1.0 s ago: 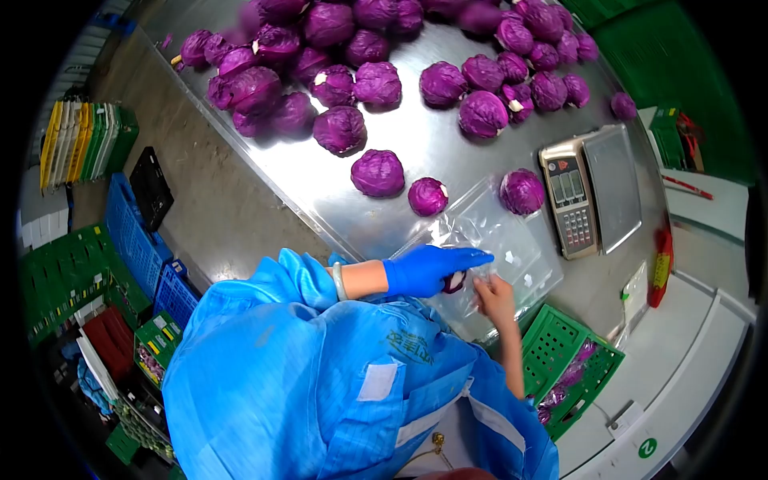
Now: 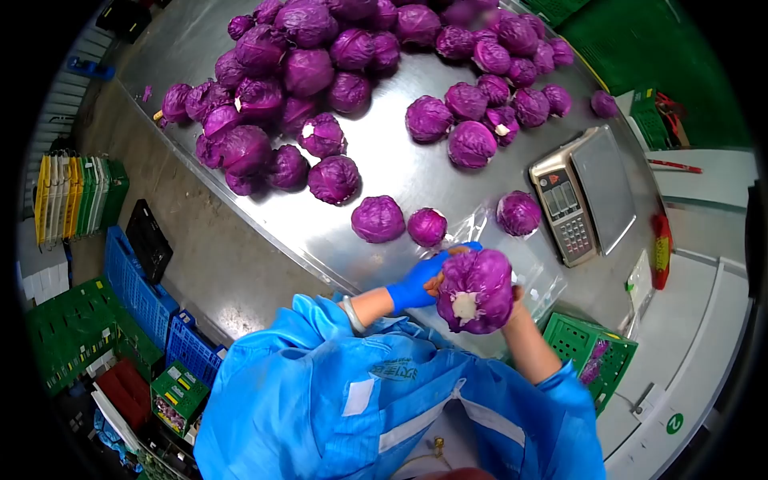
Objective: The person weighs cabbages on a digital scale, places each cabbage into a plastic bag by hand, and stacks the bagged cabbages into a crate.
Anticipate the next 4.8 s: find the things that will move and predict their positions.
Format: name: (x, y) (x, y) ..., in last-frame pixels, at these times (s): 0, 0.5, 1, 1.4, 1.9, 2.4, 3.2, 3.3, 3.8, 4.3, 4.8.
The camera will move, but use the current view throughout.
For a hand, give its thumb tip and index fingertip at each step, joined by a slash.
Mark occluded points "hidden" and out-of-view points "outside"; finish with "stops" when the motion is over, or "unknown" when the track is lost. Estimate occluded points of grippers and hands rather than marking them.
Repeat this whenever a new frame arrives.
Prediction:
dark purple cabbage: (460, 292) (458, 282) (462, 276) (462, 276) (462, 276) (462, 276) (462, 276) (462, 276) (452, 291) (450, 298) (498, 295)
bright purple cabbage: (475, 290) (505, 388) (498, 416) (498, 451) (498, 451) (498, 451) (498, 451) (498, 451) (510, 403) (520, 396) (588, 386)
clear plastic bag: (468, 244) (482, 318) (468, 342) (462, 336) (454, 334) (468, 365) (479, 352) (480, 351) (464, 337) (470, 339) (555, 337)
left hand: (455, 285)/(469, 250) (480, 357)/(536, 339) (441, 363)/(464, 361) (410, 357)/(414, 339) (400, 350)/(401, 326) (425, 384)/(426, 361) (442, 375)/(461, 374) (440, 374)/(457, 373) (439, 331)/(433, 337) (447, 339)/(450, 327) (549, 295)/(547, 291)
right hand: (511, 296)/(450, 256) (490, 349)/(505, 331) (471, 369)/(478, 373) (481, 369)/(485, 365) (474, 361)/(474, 366) (422, 399)/(429, 395) (481, 378)/(489, 368) (481, 376)/(483, 369) (482, 349)/(471, 358) (450, 371)/(471, 359) (566, 386)/(576, 355)

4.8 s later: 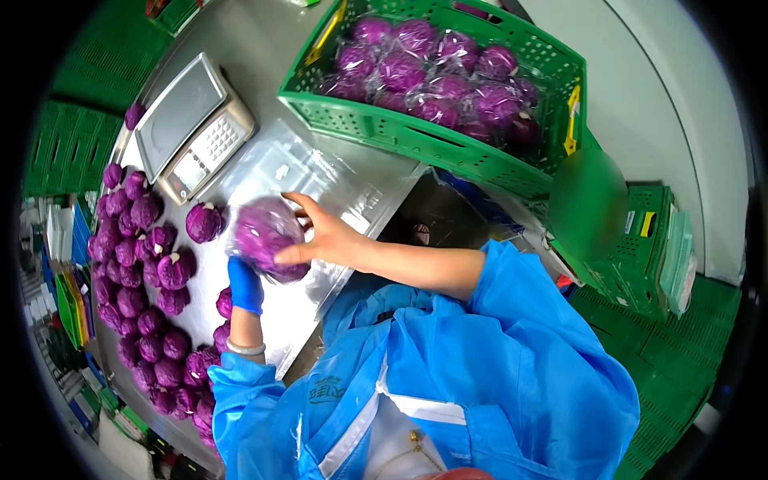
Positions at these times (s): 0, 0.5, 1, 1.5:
dark purple cabbage: (286, 260) (568, 128) (493, 152) (456, 142)
bright purple cabbage: (265, 232) (666, 104) (603, 76) (546, 76)
clear plastic bag: (270, 238) (590, 97) (516, 115) (499, 104)
green perforated plastic crate: (434, 90) (434, 90) (434, 90) (466, 78)
left hand: (238, 247)/(250, 230) (512, 103)/(505, 73) (482, 91)/(483, 82) (325, 5)/(320, 10)
right hand: (280, 266)/(288, 194) (610, 104)/(589, 56) (548, 160)/(514, 122) (581, 92)/(585, 90)

